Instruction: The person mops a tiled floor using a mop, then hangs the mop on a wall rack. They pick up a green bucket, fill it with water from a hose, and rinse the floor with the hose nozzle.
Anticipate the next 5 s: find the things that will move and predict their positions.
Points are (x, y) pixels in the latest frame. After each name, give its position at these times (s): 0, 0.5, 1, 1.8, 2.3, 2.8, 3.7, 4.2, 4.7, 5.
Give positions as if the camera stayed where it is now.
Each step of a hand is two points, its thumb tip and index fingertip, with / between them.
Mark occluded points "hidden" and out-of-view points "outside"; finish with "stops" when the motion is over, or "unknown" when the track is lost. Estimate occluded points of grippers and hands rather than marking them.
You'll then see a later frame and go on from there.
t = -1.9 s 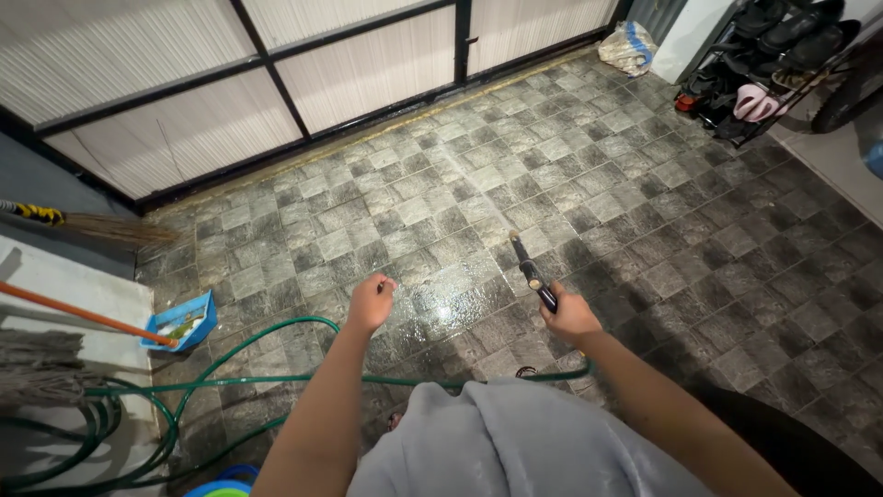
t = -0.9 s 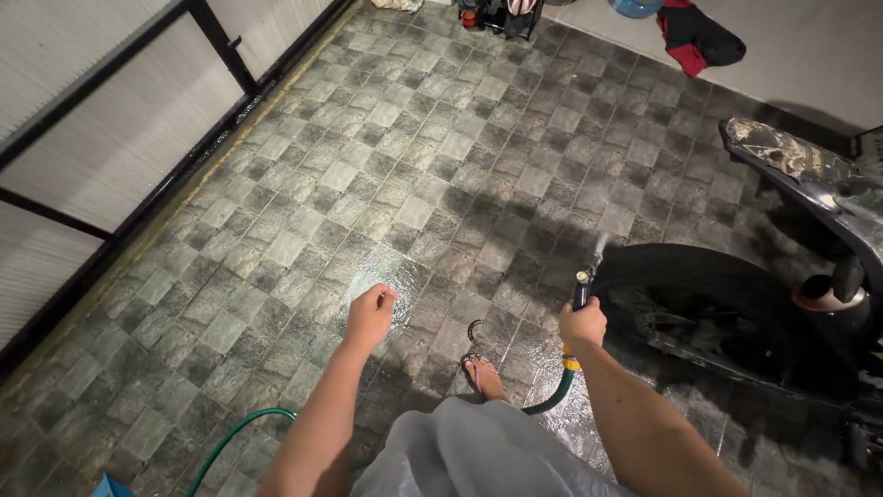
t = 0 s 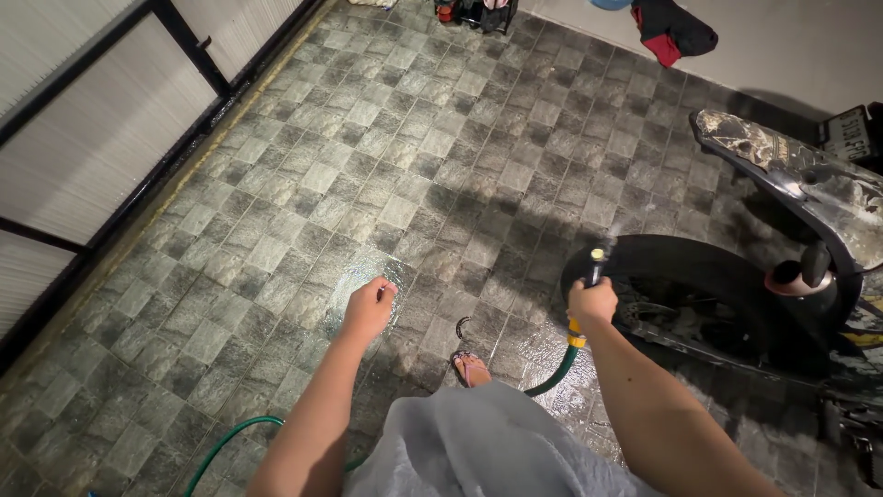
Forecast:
green hose with black spray nozzle: (595, 268) (554, 275) (558, 278) (511, 270) (509, 301) (494, 334) (455, 344) (428, 365) (419, 365) (394, 350)
left hand: (390, 289)/(393, 291) (377, 295)/(382, 297) (373, 294)/(376, 296) (361, 299)/(364, 301) (359, 310)/(361, 312) (359, 325)/(361, 325) (328, 434)/(328, 439) (322, 484)/(323, 490) outside outside
right hand: (579, 281)/(589, 285) (541, 296)/(550, 293) (548, 295)/(559, 295) (517, 294)/(525, 286) (524, 321)/(526, 312) (521, 348)/(513, 335) (481, 353)/(473, 344) (456, 358)/(451, 353) (444, 359)/(439, 354) (417, 347)/(417, 339)

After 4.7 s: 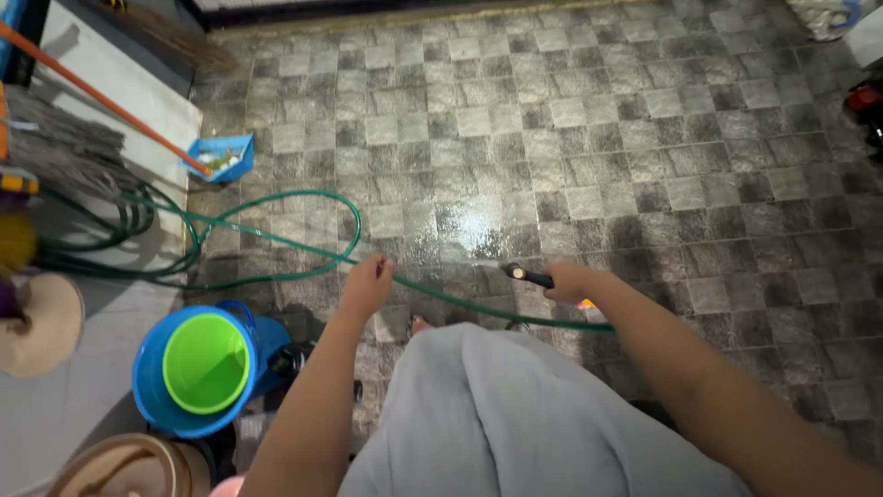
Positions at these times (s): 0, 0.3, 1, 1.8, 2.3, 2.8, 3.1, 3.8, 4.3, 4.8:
green hose with black spray nozzle: (526, 275) (529, 245) (514, 224) (539, 182) (496, 176) (437, 176) (433, 171) (434, 167) (426, 158) (411, 161)
left hand: (391, 262)/(387, 267) (372, 257)/(368, 261) (385, 225)/(382, 231) (389, 200)/(386, 204) (372, 204)/(370, 209) (345, 231)/(343, 238) (344, 237)/(344, 244) (345, 240)/(347, 249) (341, 246)/(345, 253) (343, 264)/(343, 269)
right hand: (549, 292)/(546, 285) (550, 261)/(552, 257) (532, 246)/(539, 247) (548, 220)/(558, 209) (520, 208)/(525, 197) (471, 201)/(472, 186) (467, 196)/(468, 182) (470, 193)/(472, 178) (461, 185)/(462, 172) (445, 186)/(445, 170)

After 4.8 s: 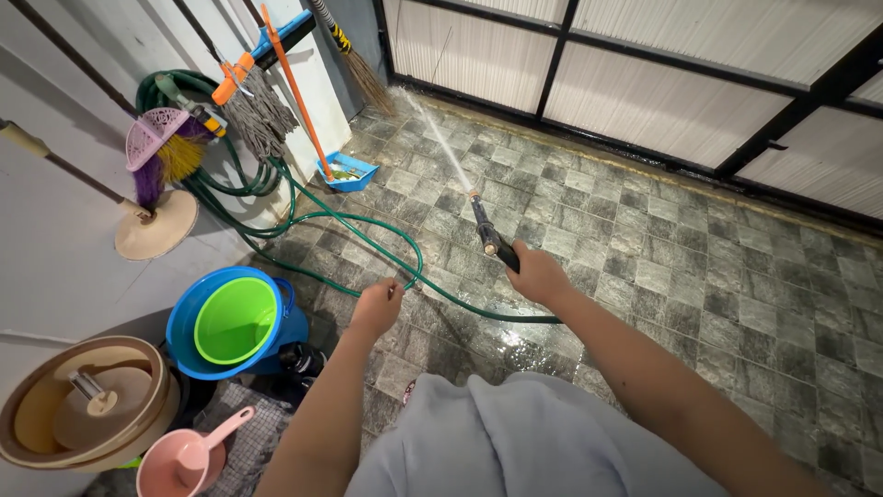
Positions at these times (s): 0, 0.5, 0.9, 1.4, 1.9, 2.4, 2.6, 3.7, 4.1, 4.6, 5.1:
green hose with black spray nozzle: (491, 237) (491, 237) (519, 303) (531, 289) (546, 276) (556, 280) (534, 264) (482, 214) (484, 213) (407, 173) (151, 189)
left hand: (400, 289)/(397, 292) (396, 292)/(393, 296) (419, 290)/(415, 296) (458, 266)/(456, 270) (462, 267)/(459, 271) (430, 292)/(427, 295) (404, 309)/(401, 313) (358, 249)/(356, 254) (355, 250)/(354, 255) (357, 270)/(356, 272) (294, 275)/(305, 282)
right hand: (508, 269)/(514, 256) (507, 269)/(514, 257) (535, 336)/(543, 328) (539, 328)/(549, 320) (553, 318)/(561, 311) (559, 310)/(567, 310) (541, 292)/(549, 290) (503, 255)/(511, 251) (504, 253)/(514, 251) (428, 208)/(444, 202) (175, 197)/(198, 205)

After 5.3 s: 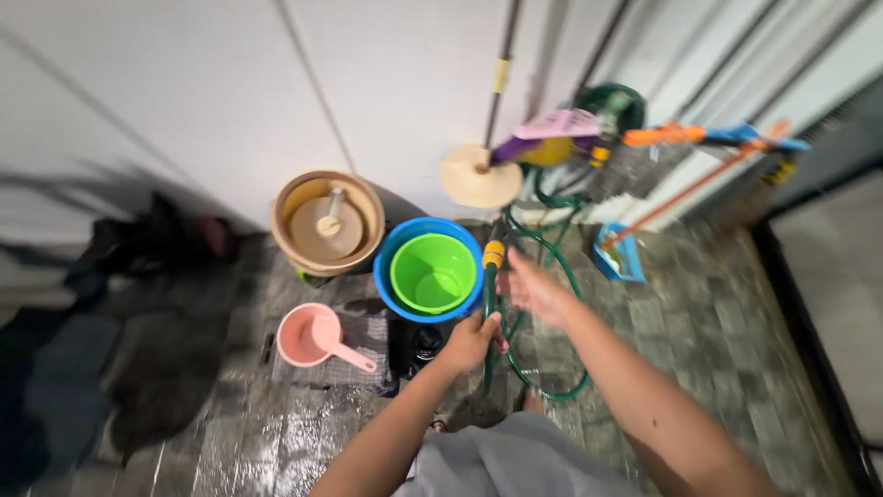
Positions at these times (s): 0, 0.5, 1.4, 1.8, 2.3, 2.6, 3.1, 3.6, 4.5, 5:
green hose with black spray nozzle: (498, 235) (430, 236) (418, 231) (421, 245) (434, 240) (431, 246) (442, 244) stops
left hand: (497, 313)/(498, 331) (457, 259)/(468, 265) (404, 302)/(409, 300) (417, 293)/(421, 294) (433, 297)/(428, 298) (435, 293)/(429, 294) (452, 280)/(446, 280) (471, 238)/(471, 238) (455, 318)/(437, 314) outside
right hand: (513, 253)/(497, 275) (487, 295)/(472, 275) (433, 258)/(431, 259) (428, 272)/(427, 272) (436, 263)/(437, 256) (431, 261)/(438, 251) (471, 256)/(468, 256) (580, 147)/(593, 140) (520, 230)/(520, 221) (418, 428)/(400, 427)

